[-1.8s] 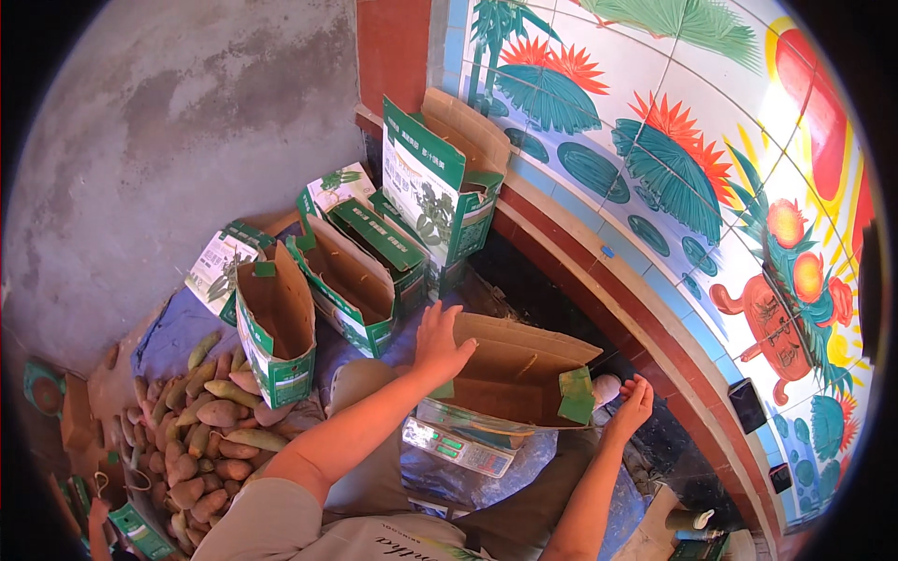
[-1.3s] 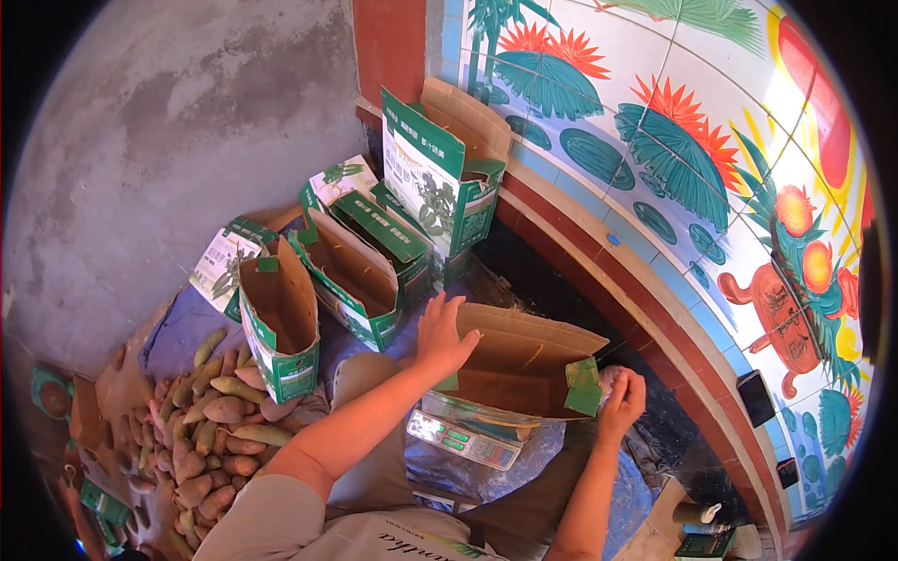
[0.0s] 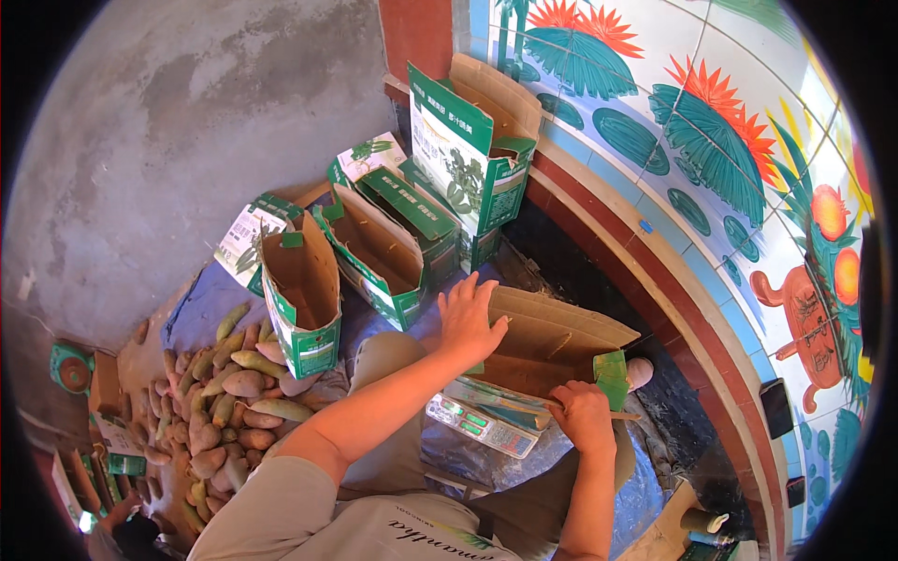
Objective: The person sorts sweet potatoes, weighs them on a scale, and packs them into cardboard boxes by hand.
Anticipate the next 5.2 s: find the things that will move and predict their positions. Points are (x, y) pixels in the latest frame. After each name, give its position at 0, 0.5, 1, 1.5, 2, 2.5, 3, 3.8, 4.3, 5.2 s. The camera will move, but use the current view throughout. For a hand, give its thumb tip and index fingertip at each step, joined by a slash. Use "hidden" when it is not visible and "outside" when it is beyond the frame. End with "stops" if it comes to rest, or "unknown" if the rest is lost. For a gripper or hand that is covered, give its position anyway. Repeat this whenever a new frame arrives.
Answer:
long curved greenish sweet potato: hidden hidden (332, 453) (335, 458) (338, 463) (340, 468) (335, 360) (471, 306) (514, 357) hidden
left hand: (504, 320)/(494, 282) (488, 306)/(481, 265) (355, 390)/(348, 379) (374, 451)/(372, 431) (365, 459)/(362, 449) (349, 462)/(350, 448) (335, 369)/(320, 349) (428, 306)/(413, 272) (500, 344)/(491, 323) (354, 317)/(358, 312)

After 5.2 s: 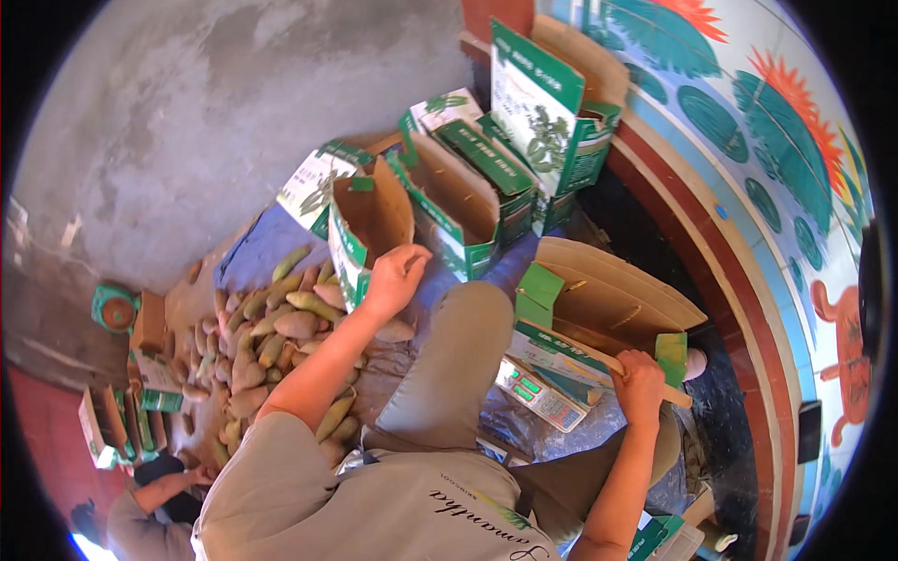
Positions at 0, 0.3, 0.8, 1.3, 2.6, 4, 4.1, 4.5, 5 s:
plump pinkish sweet potato: (396, 331) (396, 331) (396, 331) (394, 329) (473, 227) (589, 308) stops
left hand: (426, 264)/(431, 259) (385, 342)/(385, 347) (409, 359)/(406, 351) (407, 345)/(408, 332) (470, 239)/(456, 208) (574, 318)/(572, 276) (575, 318)/(572, 277) (575, 320)/(573, 277) (564, 318)/(567, 276)
right hand: (617, 374)/(625, 367) (623, 376)/(628, 369) (626, 378)/(632, 370) (626, 375)/(633, 365) (606, 371)/(620, 367) (602, 369)/(613, 365) (602, 369)/(614, 365) (603, 369)/(615, 365) (597, 363)/(606, 356)

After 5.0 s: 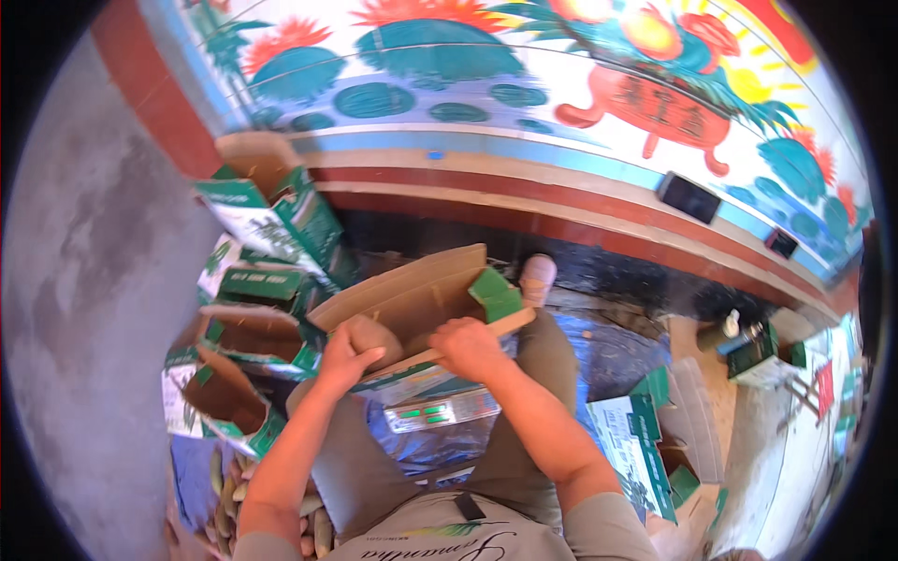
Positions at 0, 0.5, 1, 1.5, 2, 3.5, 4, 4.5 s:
plump pinkish sweet potato: (372, 341) (373, 330) (386, 331) (388, 333) (388, 332) hidden hidden hidden
left hand: (388, 353)/(366, 322) (381, 339)/(364, 312) (395, 339)/(378, 314) (400, 343)/(381, 318) (401, 343)/(381, 317) (275, 370)/(274, 359) (362, 500)/(354, 493) (407, 528)/(393, 508)
right hand: (446, 358)/(447, 348) (442, 359)/(446, 349) (443, 359)/(446, 350) (445, 358)/(448, 350) (445, 358)/(449, 350) (454, 357)/(455, 346) (468, 356)/(469, 346) (474, 351)/(474, 344)

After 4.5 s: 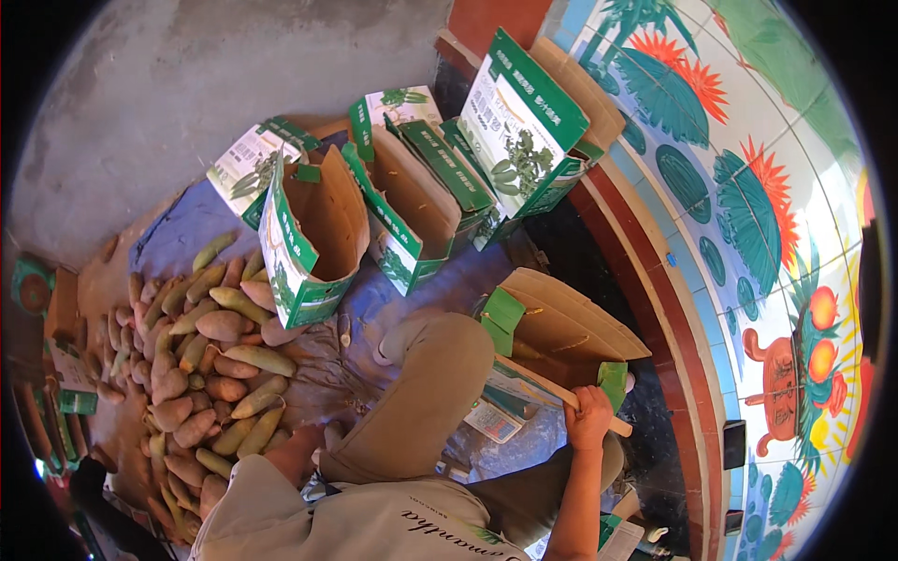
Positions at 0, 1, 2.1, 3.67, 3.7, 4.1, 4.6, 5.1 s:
oblong brown sweet potato: hidden hidden hidden hidden hidden hidden (341, 319) (453, 268)
left hand: (325, 448)/(329, 421) (321, 440)/(321, 433) (326, 433)/(323, 406) (341, 410)/(334, 389) (341, 411)/(334, 390) (342, 410)/(335, 387) (348, 338)/(333, 313) (456, 298)/(445, 256)

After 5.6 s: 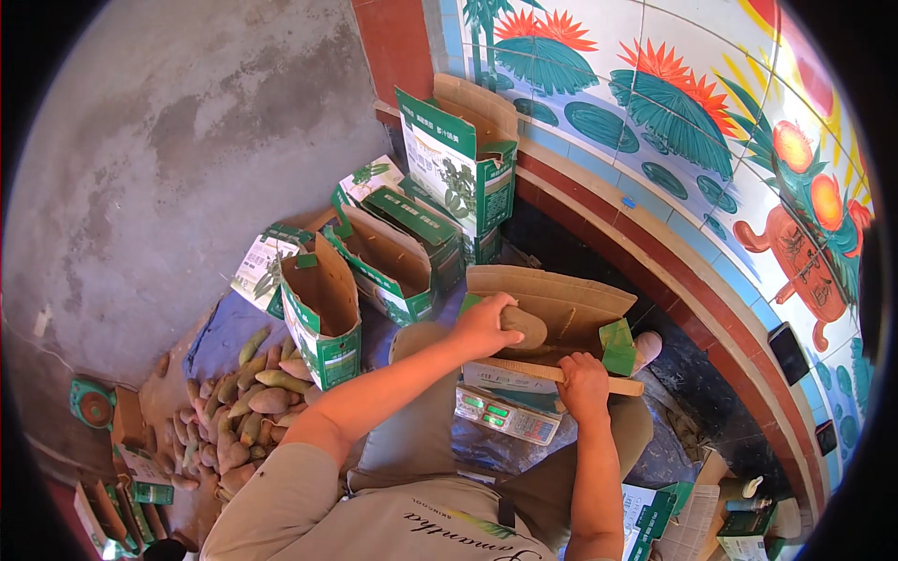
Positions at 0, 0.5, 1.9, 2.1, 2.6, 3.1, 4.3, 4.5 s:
oblong brown sweet potato: (519, 327) (535, 353) stops
long yellow-green sweet potato: (317, 473) (317, 473) (317, 473) (317, 473) (317, 473) (321, 481) (333, 352) (380, 298)
left hand: (519, 336)/(511, 302) (491, 312)/(493, 284) (349, 487)/(342, 476) (348, 493)/(339, 478) (341, 501)/(325, 487) (337, 510)/(320, 494) (334, 381)/(331, 382) (369, 337)/(363, 322)
right hand: (563, 380)/(566, 371) (565, 376)/(568, 368) (584, 374)/(580, 365) (584, 374)/(581, 365) (586, 374)/(583, 365) (590, 373)/(585, 365) (567, 383)/(564, 373) (567, 383)/(564, 376)

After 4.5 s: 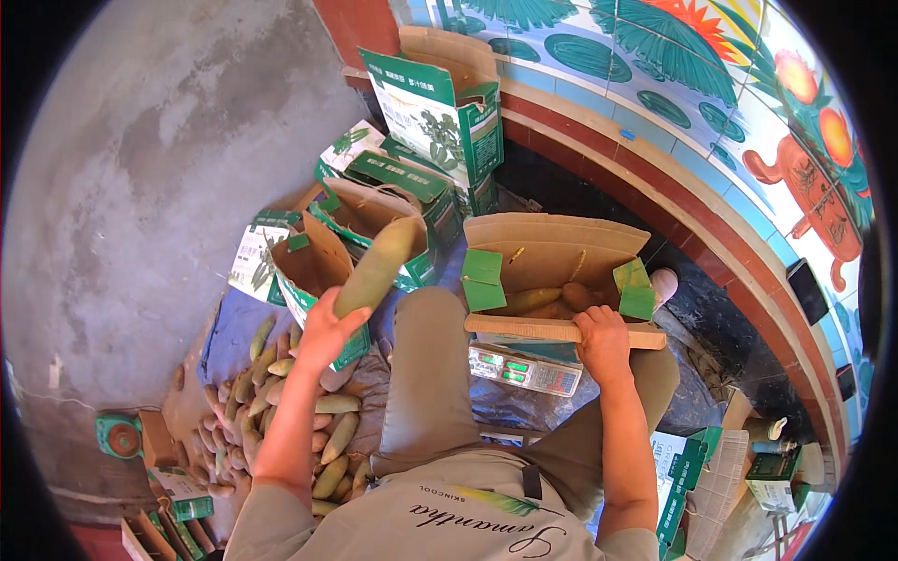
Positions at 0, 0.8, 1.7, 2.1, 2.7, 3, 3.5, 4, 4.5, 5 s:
long yellow-green sweet potato: (375, 269) (535, 306) (535, 306) (535, 306) (535, 306) (535, 306) (535, 306) (535, 306) hidden hidden
stubby brownish sweet potato: (379, 479) (379, 479) (379, 479) (379, 479) (376, 481) (373, 477) (357, 361) (447, 266) (531, 296) (531, 296)
left hand: (370, 314)/(361, 298) (399, 269)/(392, 243) (386, 495)/(380, 490) (387, 493)/(381, 489) (387, 501)/(377, 486) (383, 500)/(369, 481) (364, 372)/(334, 357) (454, 290)/(425, 240) (464, 252)/(440, 213) (348, 418)/(335, 407)
right hand: (587, 334)/(582, 326) (587, 332)/(583, 317) (602, 320)/(598, 314) (602, 318)/(600, 313) (600, 322)/(597, 313) (600, 325)/(597, 315) (587, 339)/(584, 325) stops

